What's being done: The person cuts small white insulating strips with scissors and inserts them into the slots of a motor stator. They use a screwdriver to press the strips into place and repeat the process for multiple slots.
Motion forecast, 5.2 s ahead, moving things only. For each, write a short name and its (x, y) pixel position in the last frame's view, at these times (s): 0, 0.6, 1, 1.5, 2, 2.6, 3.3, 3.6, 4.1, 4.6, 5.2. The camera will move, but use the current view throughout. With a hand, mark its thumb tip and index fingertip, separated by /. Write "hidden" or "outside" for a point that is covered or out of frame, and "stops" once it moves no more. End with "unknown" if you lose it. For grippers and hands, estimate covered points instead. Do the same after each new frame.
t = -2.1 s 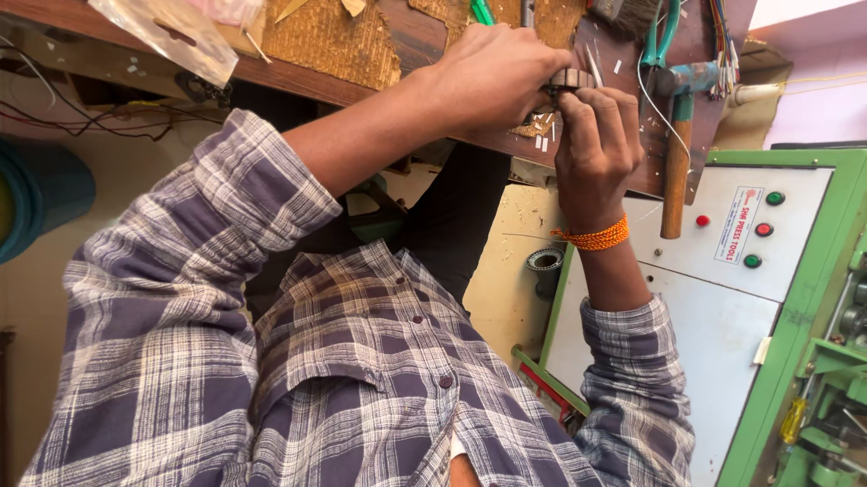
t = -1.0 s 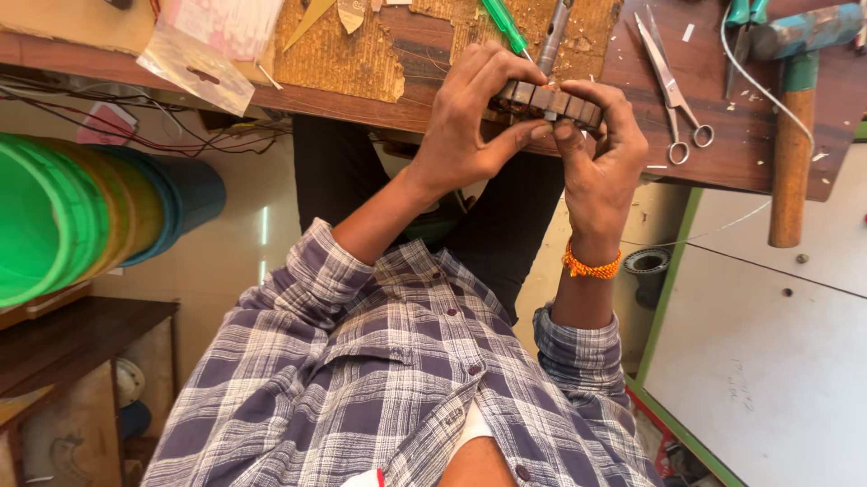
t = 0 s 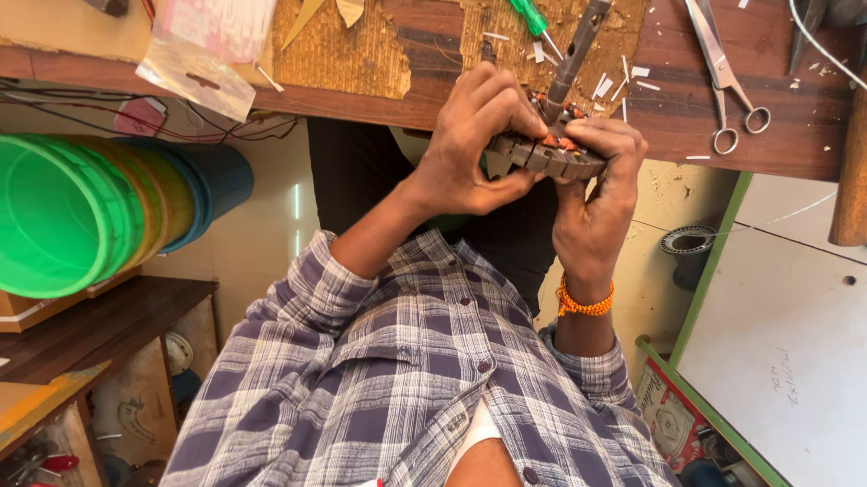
motor stator with copper windings and shaft: (547, 149) (533, 96) (527, 97) (536, 99) (528, 104) (539, 132) (546, 137) (548, 138) (550, 140) (546, 139) (553, 137)
green-handled screwdriver: (535, 24) (535, 24) (535, 24) (535, 24) (535, 24) (535, 24) (777, 196) (711, 228) (637, 208) (636, 146) (722, 64)
left hand: (535, 165)/(532, 130) (526, 124)/(536, 79) (512, 115)/(516, 81) (519, 108)/(519, 78) (528, 136)/(535, 56) (545, 160)/(523, 114) (546, 170)/(519, 135) (550, 167)/(523, 141) (554, 169)/(526, 137) (560, 158)/(526, 133) (534, 161)/(562, 128)
right hand: (550, 156)/(575, 132) (537, 105)/(578, 31) (525, 107)/(556, 62) (533, 101)/(559, 57) (538, 114)/(562, 70) outside (748, 189)/(849, 174) (702, 244)/(840, 232) (609, 206)/(709, 210) (608, 152)/(673, 138) (734, 71)/(751, 51)

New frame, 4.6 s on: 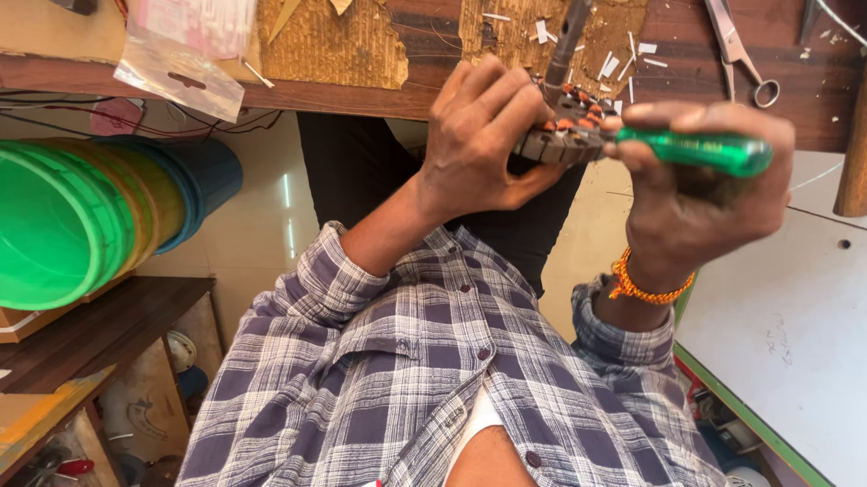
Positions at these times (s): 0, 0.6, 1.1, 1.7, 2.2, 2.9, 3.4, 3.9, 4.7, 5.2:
motor stator with copper windings and shaft: (558, 129) (573, 129) (576, 115) (560, 79) (574, 93) (574, 61) (575, 66) (578, 79) (567, 81) (553, 83)
green-handled screwdriver: (667, 145) (749, 49) outside outside (747, 99) (699, 129) (742, 86) (722, 71) outside hidden
left hand: (572, 147)/(538, 123) (546, 151)/(577, 118) (532, 137)/(579, 77) (537, 79)/(538, 12) (569, 82)/(603, 35) (578, 68)/(598, 15) (583, 63)/(599, 19) (593, 68)/(600, 27) (579, 85)/(603, 3) (547, 82)/(571, 22)
right hand: (627, 144)/(693, 127) (753, 52)/(768, 28) outside outside (748, 80)/(797, 35) (659, 84)/(712, 69) (730, 55)/(788, 20) (702, 50)/outside outside (575, 84)/(578, 31)

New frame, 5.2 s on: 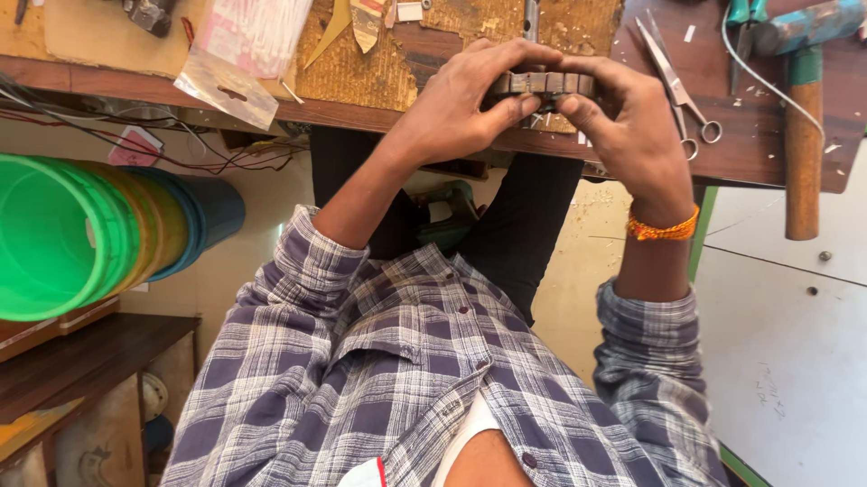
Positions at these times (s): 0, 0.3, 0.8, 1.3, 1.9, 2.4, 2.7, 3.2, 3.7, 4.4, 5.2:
motor stator with copper windings and shaft: (539, 87) (548, 86) (518, 56) (531, 38) (514, 91) stops
steel scissors: (676, 89) (676, 89) (676, 89) (676, 89) (676, 89) (676, 89) (682, 113) (663, 197) (525, 230) (514, 239) (512, 233)
small white insulating paper piece: (409, 12) (409, 12) (409, 12) (416, 9) (390, 58) (370, 95) (359, 116) (470, 178) (513, 183) (507, 196) (505, 192)
left hand: (534, 102)/(552, 52) (538, 111)/(529, 75) (524, 75)/(511, 18) (409, 6)/outside (427, 163)/(438, 126) (398, 133)/(405, 121) (378, 109)/(371, 106) (469, 172)/(474, 170) (508, 179)/(510, 176) (507, 187)/(505, 189) (502, 181)/(501, 185)
right hand: (557, 105)/(559, 65) (554, 110)/(551, 68) (534, 58)/(536, 12) (565, 15)/outside (736, 128)/(750, 109) (675, 155)/(699, 123) (668, 172)/(701, 134) (598, 199)/(607, 175) (505, 304)/(483, 256) (499, 314)/(478, 269) (494, 308)/(482, 267)

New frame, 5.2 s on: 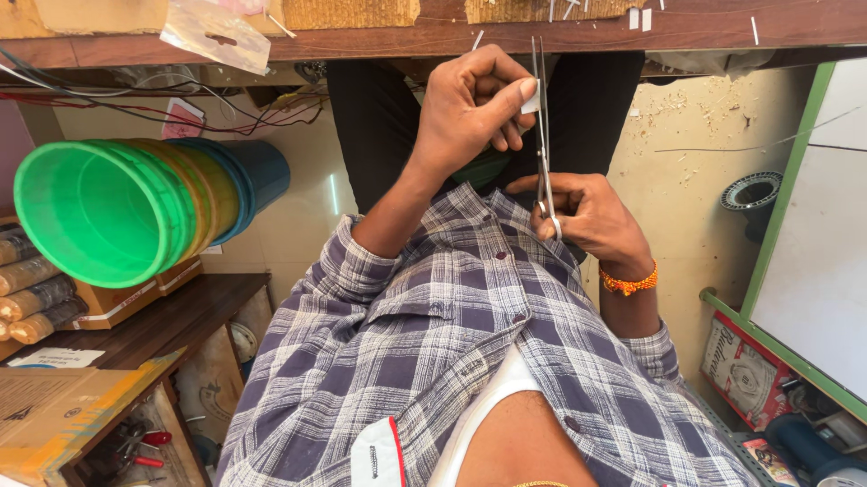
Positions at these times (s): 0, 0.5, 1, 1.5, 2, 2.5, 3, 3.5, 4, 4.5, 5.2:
steel scissors: (543, 146) (541, 148) (685, 107) (669, 112) (533, 162) (554, 162) (798, 107) (825, 164) (686, 111) (779, 111) (610, 163)
small white insulating paper piece: (531, 97) (527, 99) (517, 94) (531, 111) (527, 115) (544, 137) (529, 175) (540, 185) hidden hidden hidden
black smartphone: hidden hidden (697, 165) (697, 165) (697, 165) (697, 165) (697, 165) (728, 194) (591, 81) (277, 117) hidden
left hand: (526, 84)/(526, 89) (524, 84)/(524, 91) (516, 80)/(529, 71) (522, 101)/(533, 89) (518, 100)/(520, 100) (539, 123)/(537, 119) (531, 172)/(537, 172) (528, 196)/(556, 146) (583, 188)/(595, 168) (283, 105)/(283, 94) outside
right hand: (530, 233)/(516, 191) (531, 231)/(519, 193) (601, 191)/(587, 141) (570, 155)/(586, 106) (517, 254)/(500, 203) (531, 247)/(528, 213) (710, 165)/(785, 115) (779, 167)/(813, 155) (682, 81)/(696, 97) (768, 196)/(717, 117) (586, 239)/(586, 197)

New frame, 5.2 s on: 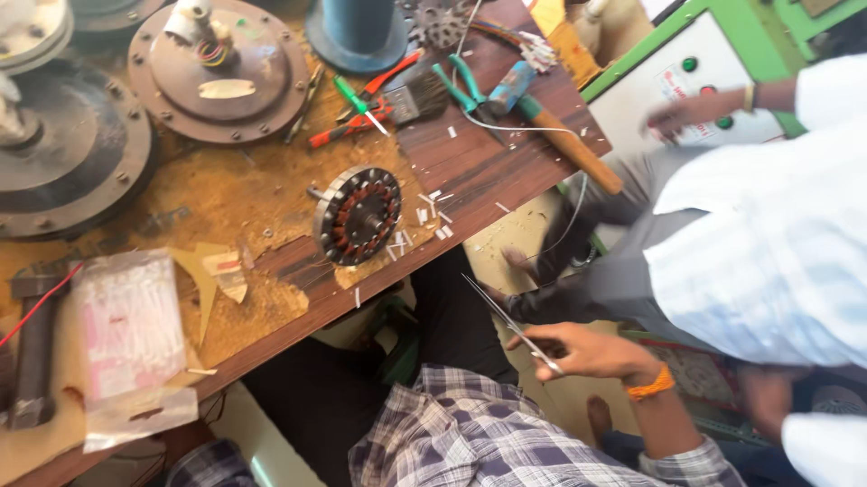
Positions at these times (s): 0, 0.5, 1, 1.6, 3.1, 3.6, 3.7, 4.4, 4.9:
steel scissors: (513, 326) (524, 276) (506, 269) (470, 286) (508, 271) (494, 267) (491, 273) (495, 284) (500, 241)
small white insulating paper piece: hidden hidden hidden (403, 284) (427, 316) (462, 340) (462, 341) hidden hidden
left hand: (171, 338)/(165, 331) (168, 341)/(160, 339) (263, 422)/(270, 413) (403, 288)/(392, 270) (420, 309)/(422, 304) (468, 337)/(405, 304) (468, 340)/(418, 308) (468, 348)/(468, 339) (445, 320)/(446, 309)
right hand: (537, 384)/(512, 351) (533, 336)/(512, 306) (521, 323)/(490, 294) (491, 344)/(463, 315) (525, 337)/(477, 314) (475, 338)/(457, 303) (474, 340)/(458, 309) (463, 336)/(472, 320) (455, 300)/(462, 290)

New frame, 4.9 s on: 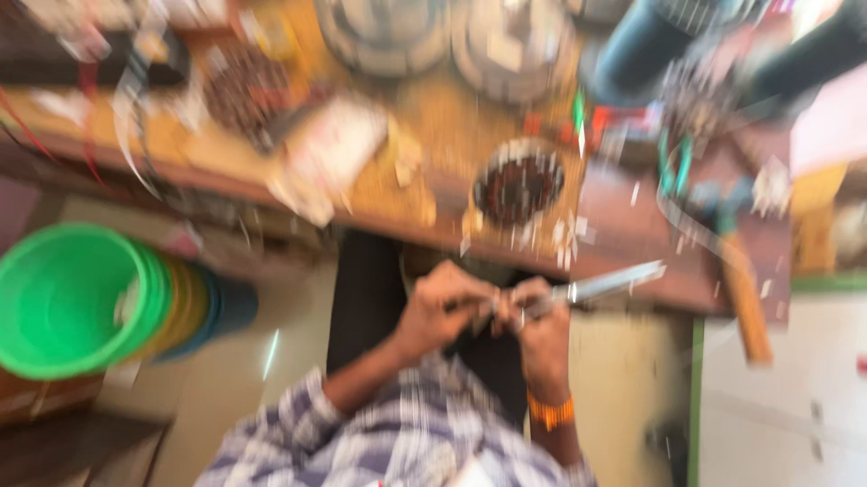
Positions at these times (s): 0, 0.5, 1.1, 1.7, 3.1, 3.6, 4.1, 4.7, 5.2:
steel scissors: (576, 291) (472, 296) (505, 288) (525, 294) (497, 328) (498, 334) (566, 310) (498, 332) (487, 341)
small white insulating paper piece: hidden (453, 245) (445, 251) (480, 279) (486, 285) (486, 287) (487, 279) (485, 298) (479, 294)
left hand: (481, 305)/(489, 296) (450, 255)/(452, 252) (445, 251)/(448, 236) (475, 275)/(482, 261) (484, 277)/(486, 278) (484, 277)/(485, 282) (473, 275)/(476, 275) (478, 292)/(477, 292) (475, 285)/(478, 290)
right hand: (502, 304)/(514, 303) (456, 337)/(453, 294) (484, 338)/(479, 307) (499, 338)/(496, 307) (484, 405)/(472, 360) (479, 407)/(474, 367) (528, 371)/(517, 334) (474, 400)/(467, 364) (469, 412)/(461, 373)

